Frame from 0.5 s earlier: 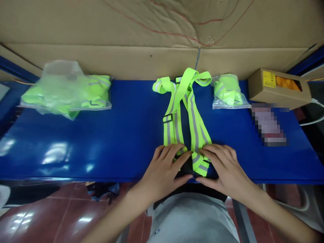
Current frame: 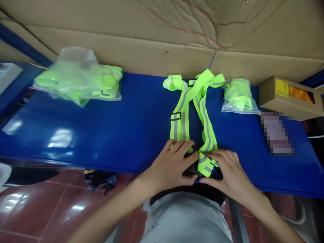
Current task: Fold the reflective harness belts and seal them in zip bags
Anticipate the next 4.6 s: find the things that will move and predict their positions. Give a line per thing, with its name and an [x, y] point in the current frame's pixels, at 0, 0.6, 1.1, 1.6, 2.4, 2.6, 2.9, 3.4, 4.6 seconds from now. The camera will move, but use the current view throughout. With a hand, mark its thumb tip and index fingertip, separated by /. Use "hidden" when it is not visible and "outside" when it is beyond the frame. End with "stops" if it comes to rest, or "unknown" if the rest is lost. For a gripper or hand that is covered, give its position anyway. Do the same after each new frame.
left hand: [195, 174]/[197, 156] [197, 176]/[196, 161] [196, 177]/[196, 159] [195, 180]/[199, 163] [195, 183]/[196, 156] [195, 181]/[194, 151] [194, 178]/[195, 155] [192, 177]/[198, 164] [192, 180]/[195, 164]
right hand: [201, 179]/[206, 158] [201, 179]/[201, 157] [201, 179]/[203, 159] [201, 183]/[203, 162] [203, 181]/[206, 160] [204, 183]/[209, 154] [192, 184]/[189, 164] [200, 182]/[202, 157] [203, 181]/[205, 161]

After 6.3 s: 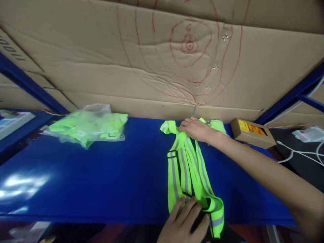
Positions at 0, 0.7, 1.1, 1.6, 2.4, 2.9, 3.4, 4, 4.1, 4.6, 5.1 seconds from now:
neon green reflective harness belt: [189, 169] [186, 163] [187, 163] [190, 156] [192, 155] [188, 155] [190, 157] [193, 156] [193, 155] [196, 158] [194, 157]
left hand: [211, 233]/[207, 216] [205, 210]/[206, 207] [200, 221]/[199, 202] [190, 220]/[192, 192] [211, 226]/[211, 204] [209, 211]/[211, 198] [178, 128]/[177, 125] [183, 133]/[182, 124] [184, 133]/[182, 123] [194, 143]/[192, 128] [174, 135]/[177, 134]
right hand: [185, 131]/[181, 132] [182, 120]/[181, 123] [191, 137]/[187, 136] [214, 200]/[203, 175] [232, 194]/[232, 175] [224, 195]/[219, 178] [197, 149]/[196, 145] [191, 127]/[188, 125] [191, 128]/[189, 125] [190, 128]/[191, 129] [194, 132]/[192, 130]

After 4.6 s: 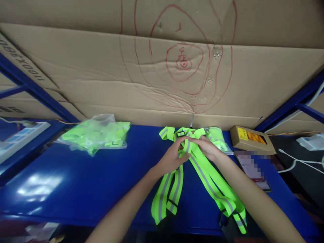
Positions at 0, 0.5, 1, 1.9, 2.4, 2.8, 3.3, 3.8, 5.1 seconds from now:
left hand: [191, 154]/[190, 139] [173, 144]/[176, 144] [180, 142]/[171, 132] [168, 146]/[170, 135] [165, 142]/[166, 134] [164, 141]/[164, 133] [157, 135]/[157, 130] [166, 144]/[165, 136] [217, 219]/[207, 190]
right hand: [188, 138]/[190, 139] [191, 142]/[190, 139] [188, 143]/[188, 143] [191, 139]/[191, 139] [192, 138]/[194, 142] [194, 137]/[196, 141] [194, 137]/[196, 140] [191, 140]/[194, 142] [146, 145]/[148, 139]

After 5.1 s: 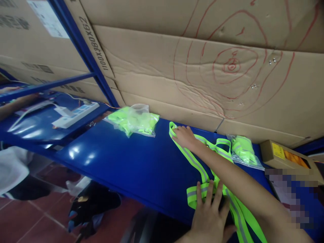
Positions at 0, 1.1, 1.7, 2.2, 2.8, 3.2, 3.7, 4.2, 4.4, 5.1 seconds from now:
left hand: [240, 230]/[230, 198] [232, 234]/[226, 207] [181, 128]/[183, 124] [178, 120]/[177, 122] [173, 126]/[174, 120] [171, 125]/[173, 122] [175, 121]/[176, 119] [166, 123]/[164, 123] [169, 129]/[166, 131] [167, 125]/[164, 125]
right hand: [172, 139]/[174, 133] [194, 132]/[195, 127] [191, 138]/[192, 134] [195, 134]/[196, 136] [194, 135]/[194, 136] [193, 137]/[191, 134] [195, 136]/[191, 134] [194, 136]/[191, 134] [193, 137]/[191, 134] [197, 135]/[193, 128]

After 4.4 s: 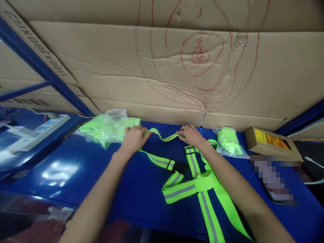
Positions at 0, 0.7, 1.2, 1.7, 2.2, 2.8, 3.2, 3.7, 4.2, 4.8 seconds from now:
neon green reflective harness belt: [199, 177] [197, 178] [194, 180] [195, 181] [197, 180] [192, 183] [196, 183] [196, 182] [195, 184] [190, 174]
left hand: [150, 133]/[148, 135] [147, 129]/[144, 130] [150, 141]/[150, 128] [132, 136]/[136, 127] [152, 144]/[148, 133] [146, 132]/[145, 128] [142, 161]/[145, 145] [150, 149]/[144, 149] [151, 142]/[144, 141] [162, 187]/[180, 176]
right hand: [179, 136]/[177, 133] [181, 133]/[177, 127] [157, 137]/[146, 129] [164, 130]/[165, 128] [165, 132]/[165, 127] [153, 158]/[157, 149] [168, 169]/[167, 160] [173, 162]/[168, 162] [168, 166]/[167, 159] [187, 221]/[182, 195]

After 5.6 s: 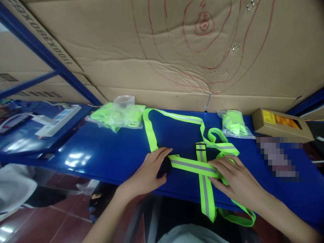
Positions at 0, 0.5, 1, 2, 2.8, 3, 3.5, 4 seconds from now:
neon green reflective harness belt: [200, 161] [200, 161] [196, 165] [196, 159] [201, 154] [197, 150] [197, 149] [194, 151]
left hand: [163, 172]/[172, 149] [150, 179]/[170, 158] [172, 183]/[176, 160] [175, 168]/[174, 170] [177, 162]/[176, 161] [176, 162]/[178, 155] [177, 164]/[182, 160] [165, 165]/[168, 163]
right hand: [212, 176]/[208, 165] [207, 170]/[199, 160] [223, 183]/[215, 165] [231, 171]/[230, 156] [232, 109]/[226, 108] [219, 109]/[211, 109] [213, 129]/[214, 136] [208, 133]/[197, 129]

